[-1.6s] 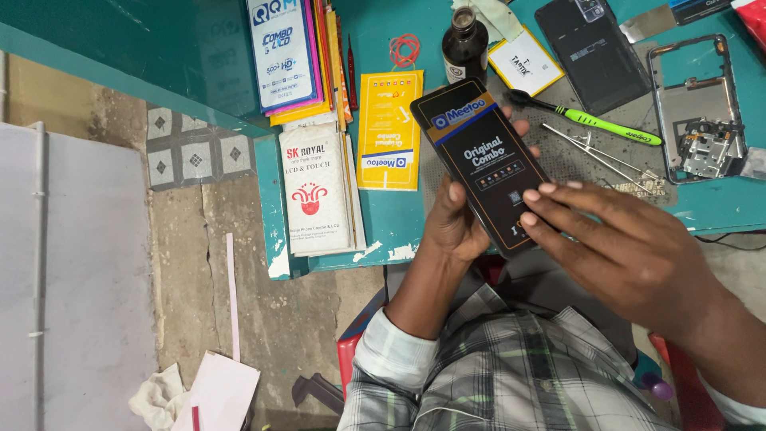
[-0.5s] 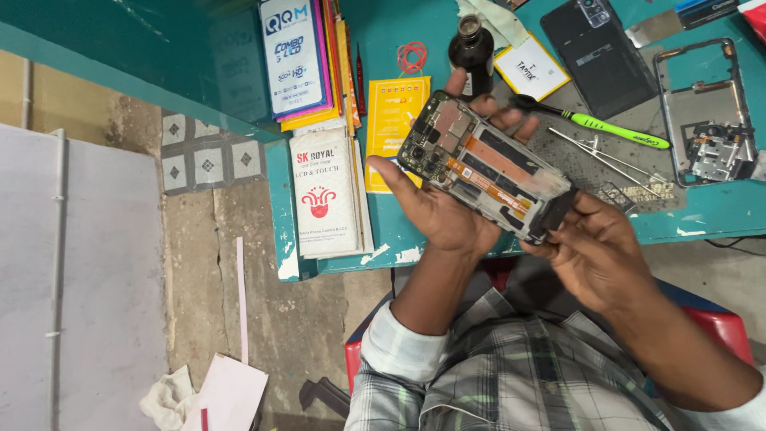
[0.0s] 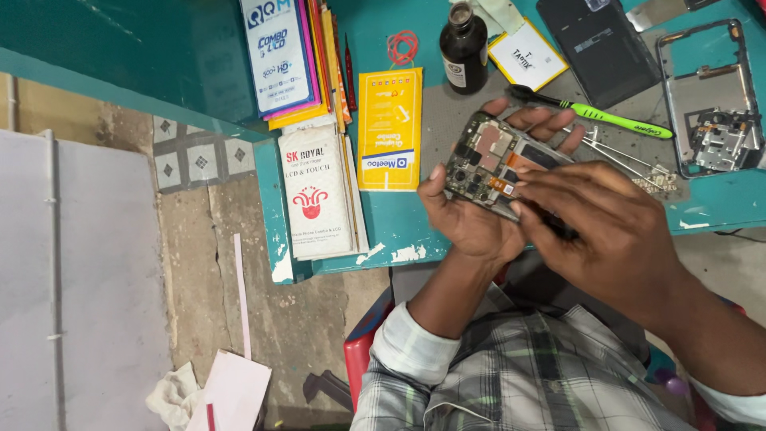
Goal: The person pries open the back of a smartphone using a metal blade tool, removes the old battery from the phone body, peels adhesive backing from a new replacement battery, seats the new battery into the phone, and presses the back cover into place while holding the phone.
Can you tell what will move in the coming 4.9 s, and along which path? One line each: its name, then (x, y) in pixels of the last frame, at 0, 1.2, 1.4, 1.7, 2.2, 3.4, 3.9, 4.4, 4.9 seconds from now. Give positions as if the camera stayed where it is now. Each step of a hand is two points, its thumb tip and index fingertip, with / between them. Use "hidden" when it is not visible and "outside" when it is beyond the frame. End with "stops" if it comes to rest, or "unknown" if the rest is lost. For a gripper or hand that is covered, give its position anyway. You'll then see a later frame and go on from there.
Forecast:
opened smartphone body: (515, 174) (525, 174) (525, 175) (524, 175) (525, 174) (518, 170) (513, 178) (465, 198) (455, 206)
left hand: (432, 166)/(504, 122) (456, 181)/(514, 128) (456, 181)/(514, 127) (456, 183)/(514, 128) (458, 182)/(518, 130) (433, 167)/(496, 118) (434, 193)/(483, 135) (384, 192)/(427, 136) (357, 215)/(409, 162)
right hand: (525, 213)/(523, 188) (525, 224)/(511, 191) (522, 229)/(510, 194) (522, 230)/(508, 193) (524, 229)/(507, 194) (535, 223)/(534, 203) (509, 233)/(516, 215) (538, 131)/(547, 118) (508, 70)/(537, 21)

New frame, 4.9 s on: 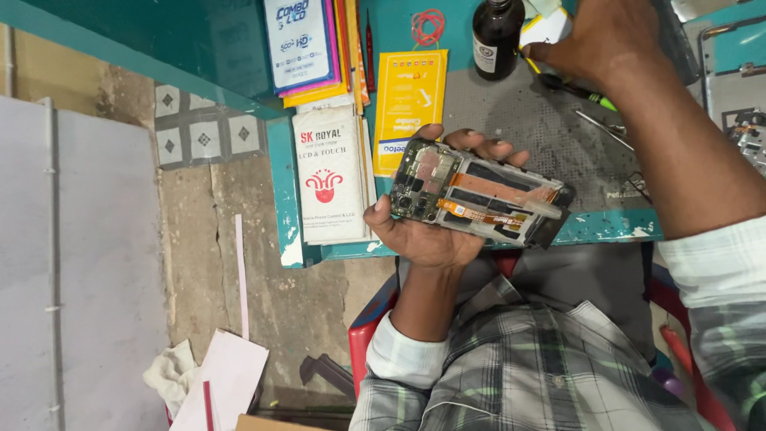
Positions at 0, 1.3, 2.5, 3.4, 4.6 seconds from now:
opened smartphone body: (481, 194) (479, 183) (526, 166) (519, 171) (517, 170)
yellow-edged phone battery: (548, 36) (586, 161) (594, 151) stops
left hand: (378, 199)/(437, 145) (381, 162)/(428, 102) (495, 177)/(462, 138) (498, 198)/(441, 141) (535, 207)/(474, 149)
right hand: (534, 56)/(569, 6) (580, 167)/(595, 132) (601, 215)/(592, 168) (593, 229)/(589, 179) (566, 241)/(552, 224)

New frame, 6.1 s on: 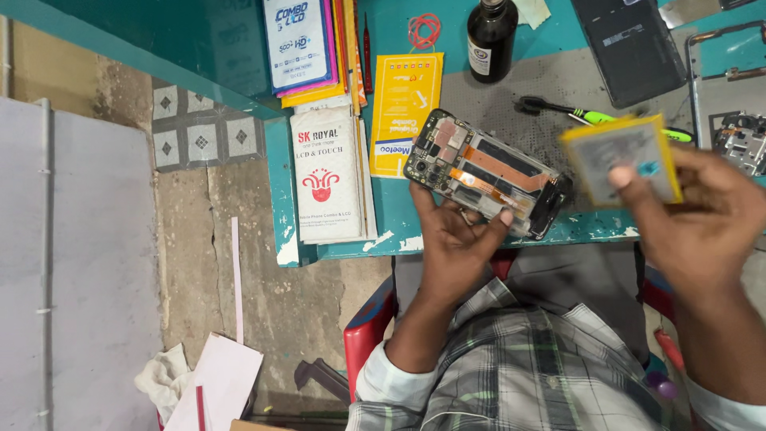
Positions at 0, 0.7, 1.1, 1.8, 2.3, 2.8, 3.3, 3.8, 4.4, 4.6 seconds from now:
opened smartphone body: (487, 175) (506, 181) (506, 181) (505, 182) (508, 183) (523, 184) (529, 191) (539, 204) (565, 219) (567, 219)
yellow-edged phone battery: (620, 162) (534, 194) (535, 194) (542, 189) (569, 187) (544, 200) (549, 208) (554, 223) (581, 243) (583, 243)
left hand: (507, 215)/(437, 157) (511, 215)/(453, 156) (499, 202)/(461, 157) (480, 201)/(470, 172) (488, 206)/(475, 172) (494, 213)/(474, 171) (523, 218)/(487, 167) (543, 231)/(498, 162) (574, 253)/(550, 197) (573, 256)/(550, 191)
right hand: (617, 175)/(639, 158) (536, 221)/(531, 200) (540, 223)/(531, 201) (551, 211)/(551, 195) (586, 193)/(606, 169) (551, 203)/(571, 174) (583, 209)/(590, 175) (591, 210)/(589, 188) (589, 192)/(592, 176) (592, 192)/(594, 178)

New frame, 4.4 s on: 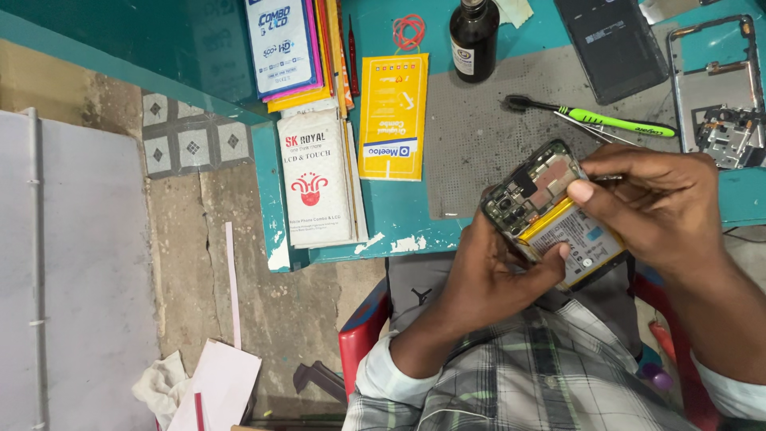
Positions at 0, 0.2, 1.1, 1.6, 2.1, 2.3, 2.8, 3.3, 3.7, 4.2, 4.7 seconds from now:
opened smartphone body: (555, 215) (558, 216) (561, 213) (562, 212) (565, 215) (561, 216) (567, 224) (565, 272) (570, 282) (574, 279) (567, 263)
yellow-edged phone battery: (572, 239) (574, 239) (574, 238) (576, 233) (581, 238) (580, 238) (584, 245) (563, 303) (566, 314) (569, 311) (563, 294)
green and black toothbrush: (589, 117) (589, 117) (589, 117) (589, 117) (589, 117) (589, 117) (589, 117) (586, 120) (589, 127) (613, 120) (721, 203)
left hand: (565, 251)/(539, 194) (565, 253)/(539, 188) (568, 250)/(546, 180) (568, 253)/(544, 186) (571, 262)/(544, 195) (562, 272)/(543, 198) (565, 279)/(541, 197) (551, 291)/(547, 225) (557, 306)/(552, 237) (557, 309)/(554, 240) (554, 294)/(548, 223)
right hand: (578, 188)/(580, 172) (581, 188)/(583, 174) (580, 202)/(590, 160) (552, 229)/(565, 210) (545, 255)/(557, 230) (544, 263)/(556, 251) (549, 284)/(556, 270) (605, 135)/(606, 120) (606, 136)/(603, 113) (611, 130)/(615, 105) (699, 232)/(682, 206)

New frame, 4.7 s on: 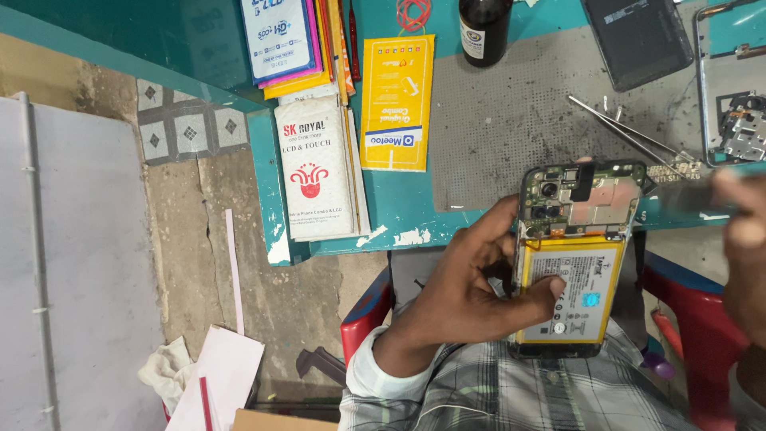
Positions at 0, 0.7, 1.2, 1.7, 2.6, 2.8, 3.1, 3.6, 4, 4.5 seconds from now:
opened smartphone body: (574, 257) (576, 246) (579, 244) (577, 243) (562, 233) (568, 232) (570, 233) (586, 242) stops
yellow-edged phone battery: (570, 290) (572, 280) (573, 279) (572, 275) (562, 264) (568, 264) (569, 268) (582, 274) stops
green and black toothbrush: (740, 194) (700, 243) (692, 241) (739, 235) (654, 87) stops
left hand: (560, 289)/(555, 215) (572, 278)/(564, 200) (565, 279)/(560, 204) (566, 271)/(564, 195) (543, 255)/(542, 190) (532, 226)/(548, 180) (538, 229)/(550, 195) (558, 242)/(561, 194) (560, 242)/(564, 191) (573, 254)/(566, 201)
right hand: (713, 223)/(696, 196) (653, 255)/(674, 225) (617, 251)/(637, 222) (696, 234)/(701, 224) (636, 123)/(644, 104) (588, 220)/(603, 200) (572, 223)/(589, 201) (577, 227)/(616, 152) (574, 228)/(606, 160) (584, 220)/(594, 154)

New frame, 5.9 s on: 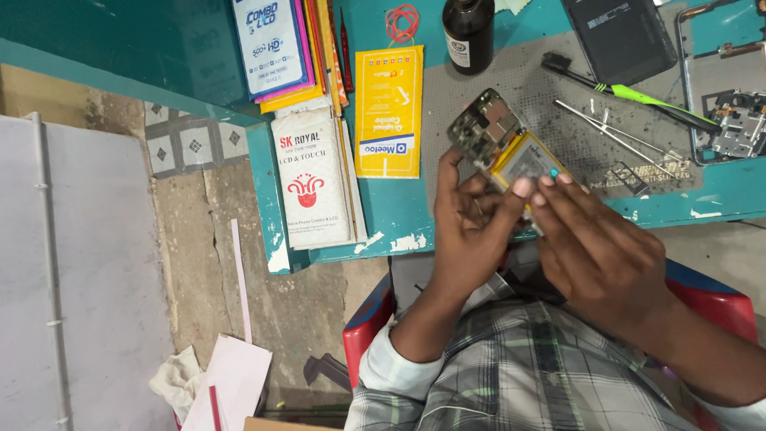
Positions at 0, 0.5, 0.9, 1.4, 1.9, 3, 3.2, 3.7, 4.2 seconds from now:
opened smartphone body: (515, 162) (502, 192) (494, 223) (496, 216) (499, 230) (533, 197) stops
yellow-edged phone battery: (529, 171) (511, 200) (503, 229) (504, 220) (510, 238) hidden hidden hidden hidden
left hand: (526, 190)/(482, 141) (509, 219)/(506, 174) (477, 256)/(485, 205) (496, 253)/(495, 214) (506, 277)/(503, 231) (537, 202)/(522, 184) stops
right hand: (545, 228)/(539, 196) (540, 238)/(542, 208) (534, 274)/(529, 242) (527, 248)/(526, 232) (516, 274)/(517, 254) (553, 204)/(555, 193) stops

